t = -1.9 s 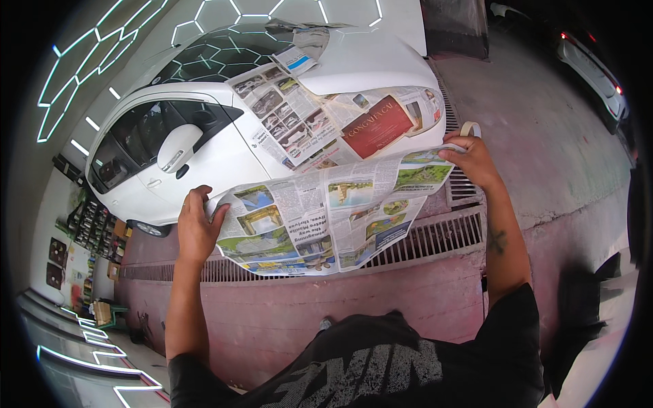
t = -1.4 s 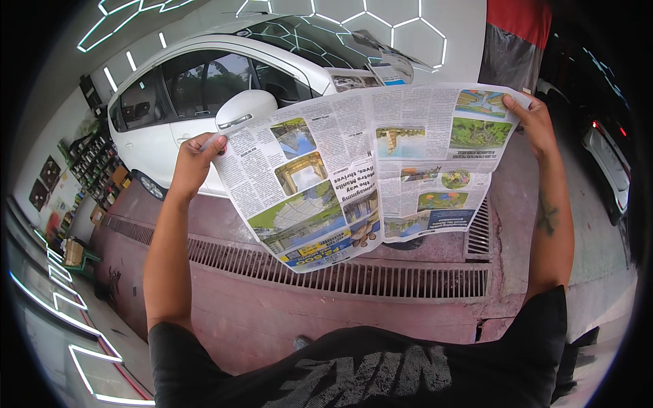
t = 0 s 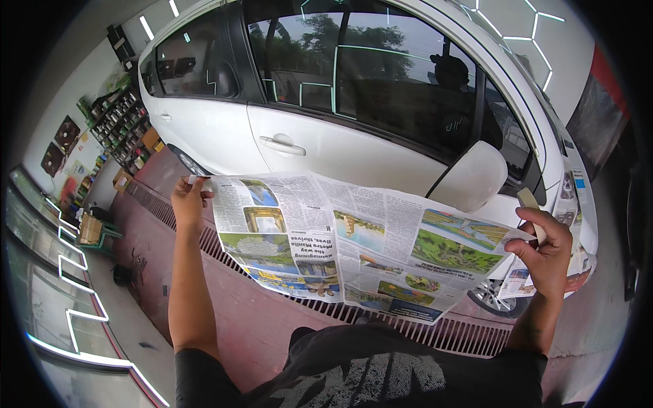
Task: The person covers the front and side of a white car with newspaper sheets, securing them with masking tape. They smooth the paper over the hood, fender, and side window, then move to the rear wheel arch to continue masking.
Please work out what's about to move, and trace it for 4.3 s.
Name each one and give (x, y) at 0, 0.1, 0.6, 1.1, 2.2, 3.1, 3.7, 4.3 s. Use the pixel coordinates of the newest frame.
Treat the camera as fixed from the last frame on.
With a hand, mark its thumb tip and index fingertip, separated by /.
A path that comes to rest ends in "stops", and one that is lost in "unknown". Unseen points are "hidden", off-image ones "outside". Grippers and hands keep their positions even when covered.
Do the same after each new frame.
newspaper sheet: (339, 247) (337, 250) (352, 255) (356, 249) (355, 254) (368, 244) (362, 253) (369, 251)
roll of masking tape: (532, 212) (538, 223) (540, 275) (541, 283) (525, 302) (524, 313) outside (475, 404)
left hand: (200, 180)/(201, 180) (196, 167)/(196, 166) (238, 117)/(239, 118) (247, 97)/(252, 90) (243, 132)/(257, 121) (391, 220)/(404, 175) (389, 217)/(402, 176) (388, 212)/(403, 176)
right hand: (503, 248)/(519, 211) (508, 255)/(525, 220) (511, 285)/(522, 280) (518, 286)/(525, 281) (476, 285)/(515, 273) (471, 279)/(526, 272) outside outside/(497, 405)

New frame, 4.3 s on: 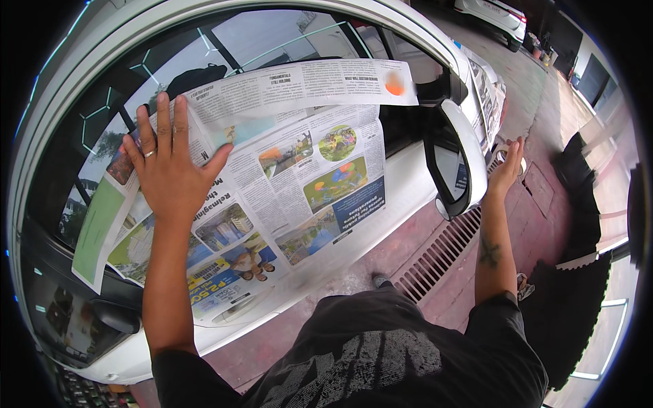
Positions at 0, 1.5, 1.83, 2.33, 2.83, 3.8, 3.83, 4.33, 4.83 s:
newspaper sheet: (250, 186) (242, 197) (234, 196) (238, 193) (236, 184) stops
roll of masking tape: (508, 161) (324, 95) (357, 95) (358, 100) (367, 81) (379, 78) (381, 76) (406, 73) (404, 57)
left hand: (224, 144)/(186, 93) (241, 143)/(191, 90) (230, 142)/(189, 90) (207, 152)/(196, 99) (204, 152)/(194, 102) (202, 161)/(185, 109) (203, 161)/(185, 109) (203, 163)/(191, 122) (202, 166)/(196, 125)
right hand: (518, 144)/(519, 139) (254, 139)/(263, 79) (275, 112)/(298, 68) (279, 117)/(300, 78) (288, 99)/(317, 52) (311, 73)/(350, 42) (315, 70)/(355, 40) (332, 51)/(366, 40) (325, 33)/(355, 34)

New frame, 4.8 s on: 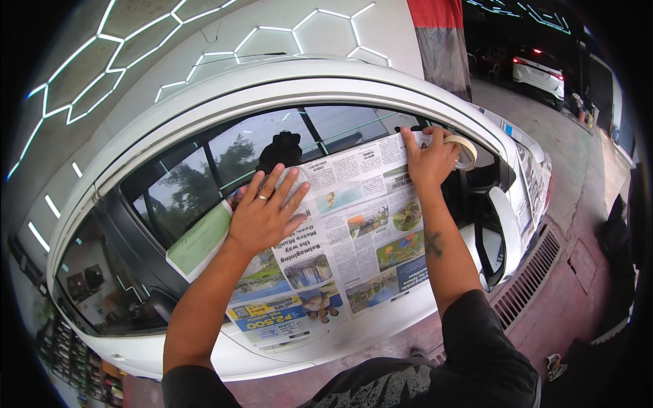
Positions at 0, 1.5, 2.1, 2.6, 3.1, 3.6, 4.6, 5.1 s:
newspaper sheet: (324, 241) (329, 246) (320, 247) (324, 248) (323, 248) (331, 244) (306, 245) (322, 242)
roll of masking tape: (460, 153) (457, 173) (447, 171) (463, 181) (355, 187) (466, 189) (273, 150) (288, 174)
left hand: (301, 219)/(306, 186) (330, 217)/(320, 174) (218, 230)/(199, 196) (219, 207)/(218, 174) (260, 199)/(227, 174) (257, 201)/(225, 175) (226, 204)/(182, 184) (264, 171)/(250, 159)
right hand: (404, 131)/(426, 133) (410, 166)/(431, 142) (401, 173)/(417, 142) (415, 184)/(440, 157) (306, 211)/(307, 172) (424, 186)/(436, 163) (286, 165)/(274, 150) (290, 161)/(290, 152)

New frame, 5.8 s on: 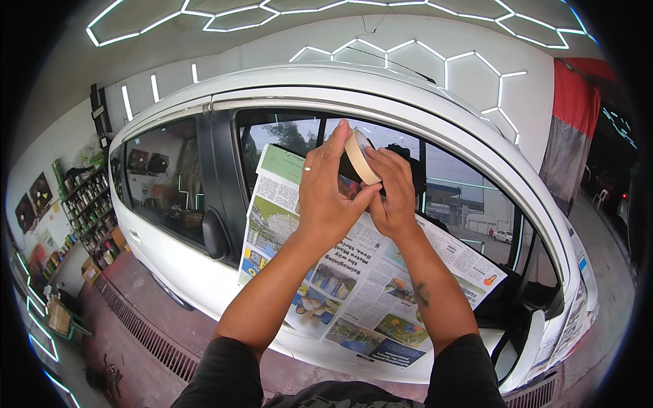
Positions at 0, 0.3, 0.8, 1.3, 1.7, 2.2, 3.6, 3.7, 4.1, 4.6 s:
newspaper sheet: (365, 265) (368, 265) (367, 264) (370, 263) (367, 263) (373, 274) (384, 273) (385, 278) (363, 267) (343, 254)
roll of masking tape: (362, 157) (357, 164) (360, 163) (360, 157) (350, 160) (339, 158) (339, 162) (341, 162) (361, 167) (348, 174)
left hand: (373, 188)/(339, 120) (330, 141)/(346, 143) (369, 166)/(339, 131) (358, 173)/(333, 136) (353, 187)/(329, 150) (330, 181)/(316, 153) (307, 154)/(311, 155) (311, 163)/(309, 162) (303, 151)/(297, 152) (275, 139)/(272, 141)
right hand: (369, 184)/(368, 160) (364, 183)/(370, 159) (361, 185)/(369, 158) (364, 182)/(363, 164) (359, 186)/(349, 171) (343, 190)/(339, 176) (339, 193)/(340, 171) (338, 193)/(339, 174) (349, 195)/(365, 187) (355, 187)/(361, 176)

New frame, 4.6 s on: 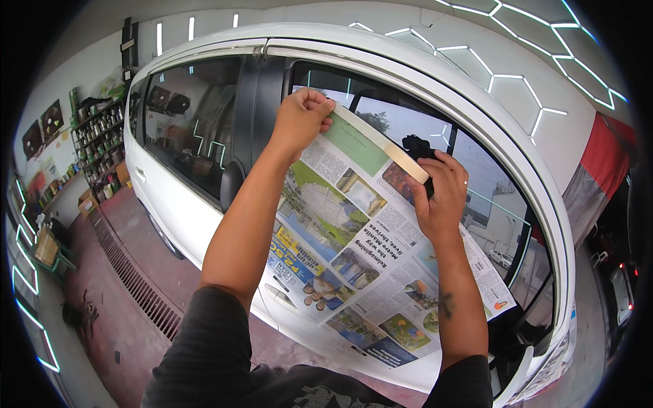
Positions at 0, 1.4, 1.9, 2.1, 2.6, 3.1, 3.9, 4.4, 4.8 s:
newspaper sheet: (380, 245) (384, 246) (380, 245) (374, 241) (373, 242) (372, 243) (396, 268) stops
roll of masking tape: (407, 163) (404, 167) (406, 169) (413, 169) (452, 202) (497, 257) (545, 337) (521, 324) hidden
left hand: (334, 102)/(330, 104) (334, 101)/(323, 98) (370, 152)/(339, 102) (371, 154)/(338, 103) unknown
right hand: (411, 179)/(422, 169) (414, 191)/(418, 179) (416, 192)/(418, 182) (425, 190)/(429, 181) (455, 224)/(445, 198) (444, 218)/(442, 198) (546, 341)/(550, 327) (515, 330)/(517, 314) (511, 325)/(515, 311)

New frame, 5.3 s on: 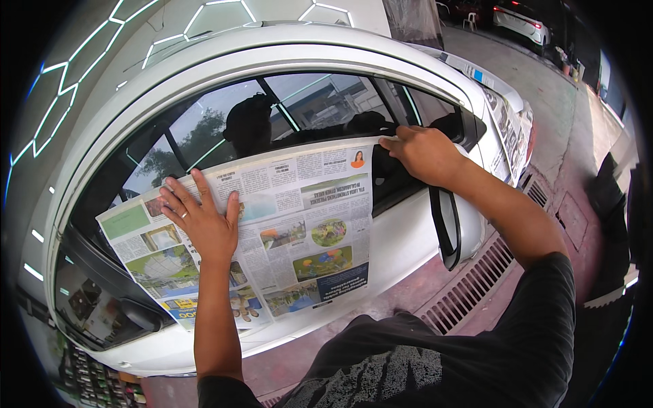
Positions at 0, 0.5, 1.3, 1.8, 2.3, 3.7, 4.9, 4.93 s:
newspaper sheet: (243, 243) (251, 240) (239, 233) (237, 234) (240, 241) (153, 240) (204, 84) (199, 89)
roll of masking tape: hidden hidden hidden hidden (388, 293) hidden (312, 169) (317, 171)
left hand: (232, 192)/(196, 168) (296, 181)/(270, 145) (377, 177)/(373, 136) (385, 175)/(378, 131) (332, 183)/(303, 140) (76, 292)/(87, 263) (276, 190)/(263, 152) (276, 191)/(263, 152)
right hand: (396, 154)/(387, 143) (408, 153)/(395, 144) (392, 149)/(387, 143) (403, 182)/(396, 168) (379, 281)/(392, 272) (456, 106)/(411, 76) (263, 191)/(265, 152) (267, 192)/(271, 151)

